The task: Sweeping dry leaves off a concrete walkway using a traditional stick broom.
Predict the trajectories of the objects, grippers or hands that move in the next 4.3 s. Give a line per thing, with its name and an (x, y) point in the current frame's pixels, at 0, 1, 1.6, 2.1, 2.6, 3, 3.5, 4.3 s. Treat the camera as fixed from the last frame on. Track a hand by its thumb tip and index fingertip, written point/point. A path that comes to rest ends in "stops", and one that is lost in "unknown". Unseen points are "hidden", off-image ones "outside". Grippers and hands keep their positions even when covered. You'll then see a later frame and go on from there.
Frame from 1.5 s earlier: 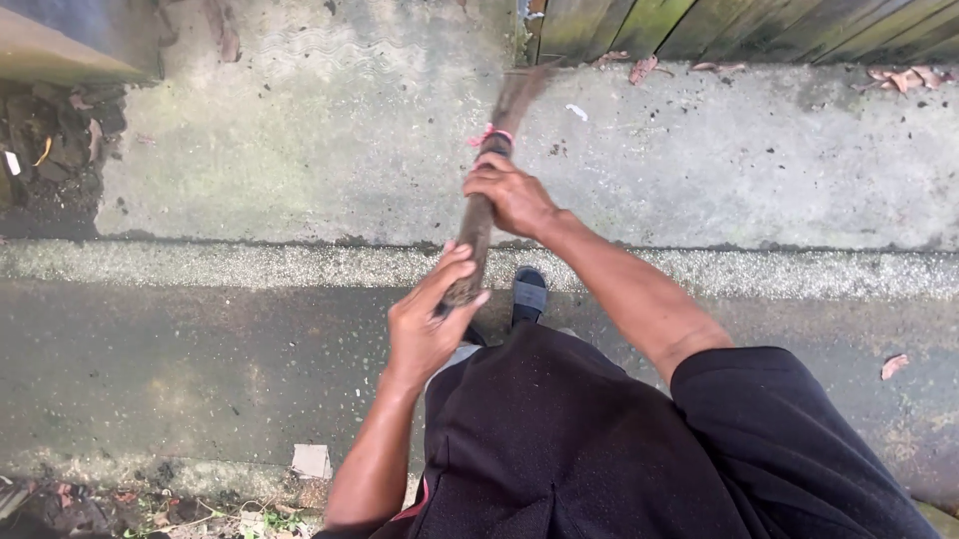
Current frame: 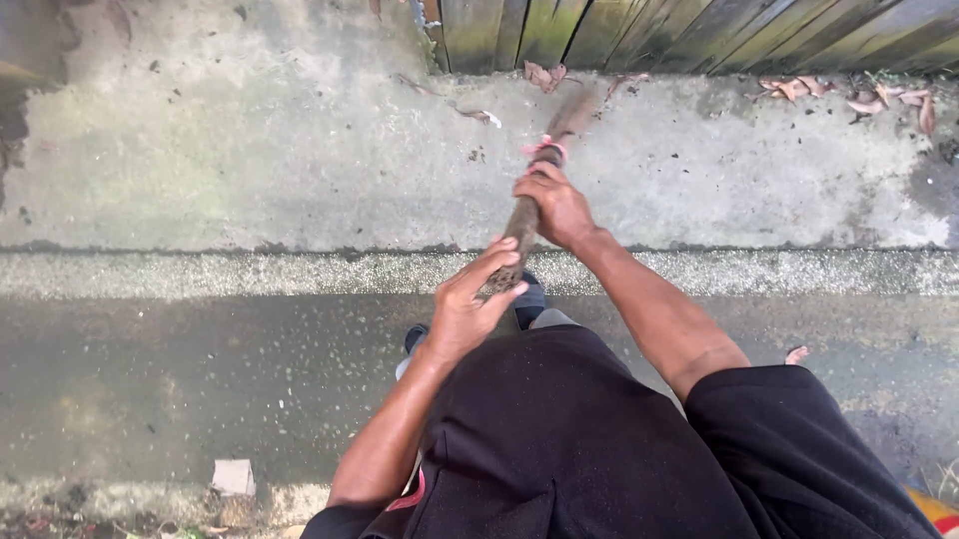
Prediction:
stick broom with pink tie: (536, 187) (564, 178) (521, 177) (579, 177) (493, 215) (425, 225) (443, 208) (327, 221)
dry reddish-brown leaf: (536, 75) (536, 75) (523, 87) (491, 91) stops
left hand: (528, 286)/(518, 254) (581, 280)/(578, 245) (534, 267)/(521, 242) (564, 263)/(547, 241) (493, 339)/(469, 317) (420, 337)/(396, 319) (401, 316)/(378, 294) (303, 332)/(277, 309)
right hand: (532, 207)/(514, 195) (555, 212)/(534, 199) (516, 207)/(494, 200) (572, 203)/(550, 193) (494, 234)/(468, 235) (432, 252)/(405, 251) (460, 233)/(433, 226) (360, 251)/(336, 245)

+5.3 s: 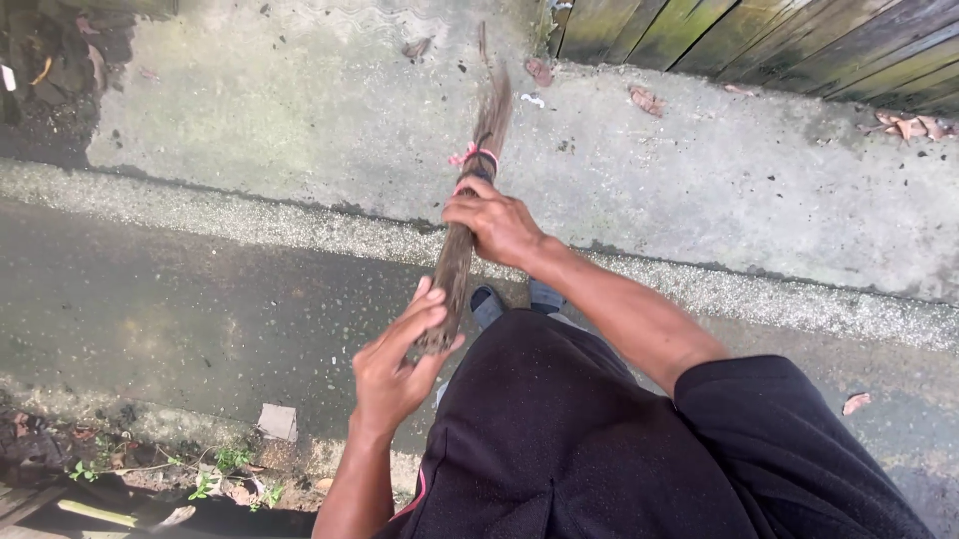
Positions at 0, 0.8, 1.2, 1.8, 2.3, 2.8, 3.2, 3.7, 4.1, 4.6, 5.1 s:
stick broom with pink tie: (469, 207) (565, 185) (557, 177) (442, 171) (286, 150) (212, 105) (244, 29) outside outside (162, 22) (71, 45)
dry reddish-brown leaf: (538, 70) (538, 70) (538, 70) (538, 70) (386, 43) outside outside outside hidden hidden hidden
left hand: (460, 341)/(443, 313) (547, 314)/(535, 273) (546, 281)/(529, 245) (389, 248)/(371, 216) (216, 260)/(191, 226) (168, 205)/(138, 180) (164, 103)/(137, 73) outside outside (4, 86)/outside outside
right hand: (475, 224)/(444, 226) (551, 209)/(532, 204) (541, 209)/(526, 199) (463, 190)/(440, 178) (335, 175)/(304, 167) (266, 135)/(233, 130) (298, 72)/(269, 63) outside outside (239, 80)/(204, 58) (153, 85)/(110, 59)

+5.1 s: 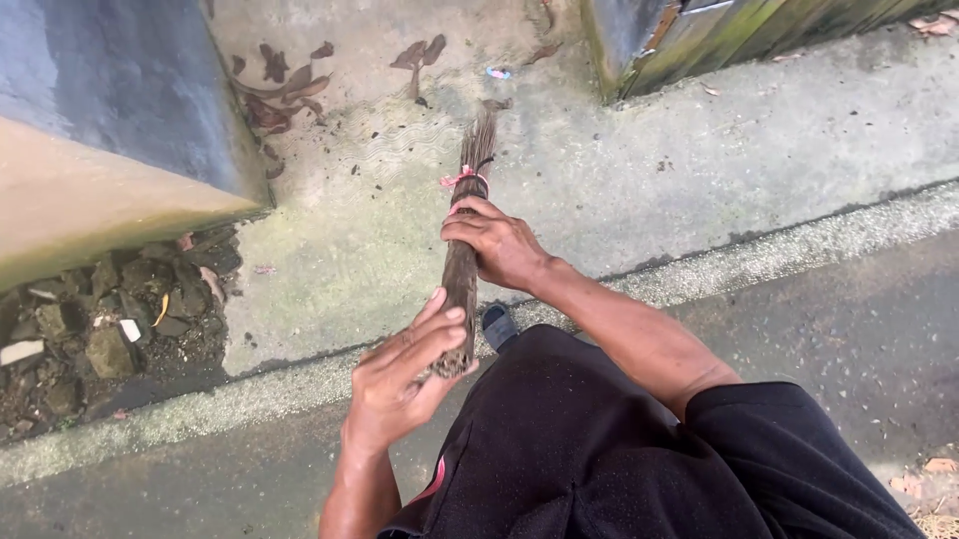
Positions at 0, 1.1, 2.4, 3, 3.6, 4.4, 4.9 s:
stick broom with pink tie: (466, 232) (833, 267) outside outside outside outside outside
left hand: (476, 370)/(461, 333) (877, 391)/(892, 366) outside outside outside outside outside
right hand: (465, 247)/(443, 238) (769, 270)/(757, 244) (917, 147)/(910, 140) (907, 170)/(915, 157) outside outside outside

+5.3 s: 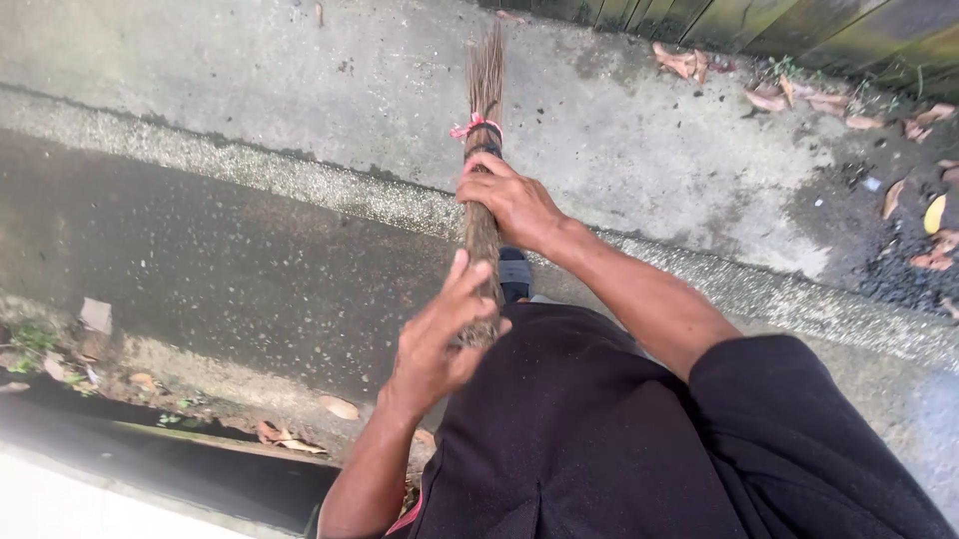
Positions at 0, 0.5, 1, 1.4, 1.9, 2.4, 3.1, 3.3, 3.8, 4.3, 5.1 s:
stick broom with pink tie: (482, 187) (672, 287) (853, 231) (955, 170) (931, 227) (914, 331) outside outside outside outside outside
yellow leaf: (935, 214) (935, 214) (935, 214) (935, 214) (935, 214) (935, 214) (935, 214) (935, 214) (935, 214) (935, 214) outside
left hand: (509, 325)/(495, 304) (647, 397)/(633, 374) (839, 364)/(833, 331) outside outside (942, 496)/(945, 471) outside outside outside outside outside
right hand: (479, 206)/(461, 203) (649, 287)/(626, 275) (793, 252)/(768, 232) (863, 199)/(845, 185) (842, 243)/(821, 229) (842, 320)/(820, 308) outside/(951, 308) outside outside outside outside

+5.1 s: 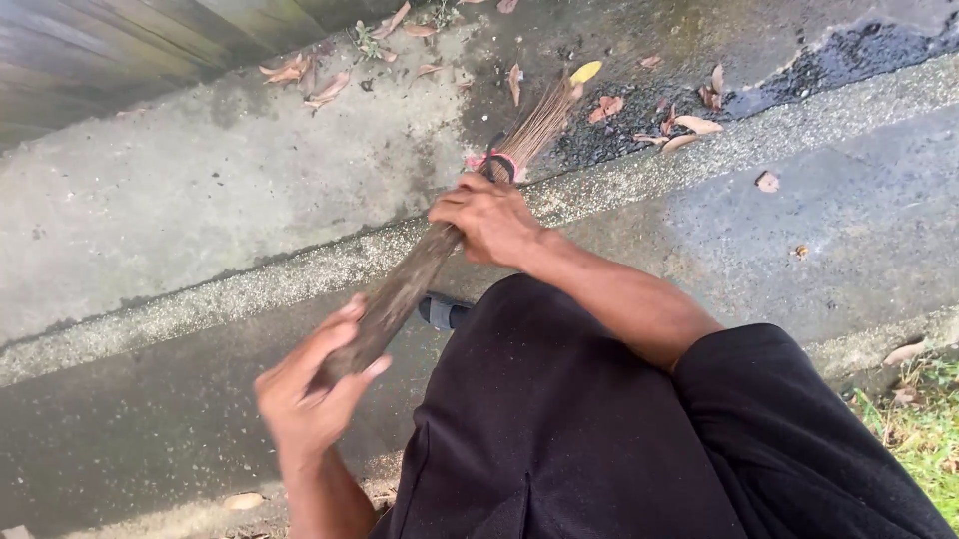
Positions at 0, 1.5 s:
stick broom with pink tie: (453, 228) (466, 140)
yellow leaf: (584, 72) (551, 67)
left hand: (393, 363)/(350, 324) (448, 263)/(423, 241)
right hand: (483, 232)/(441, 227) (492, 164)/(458, 162)

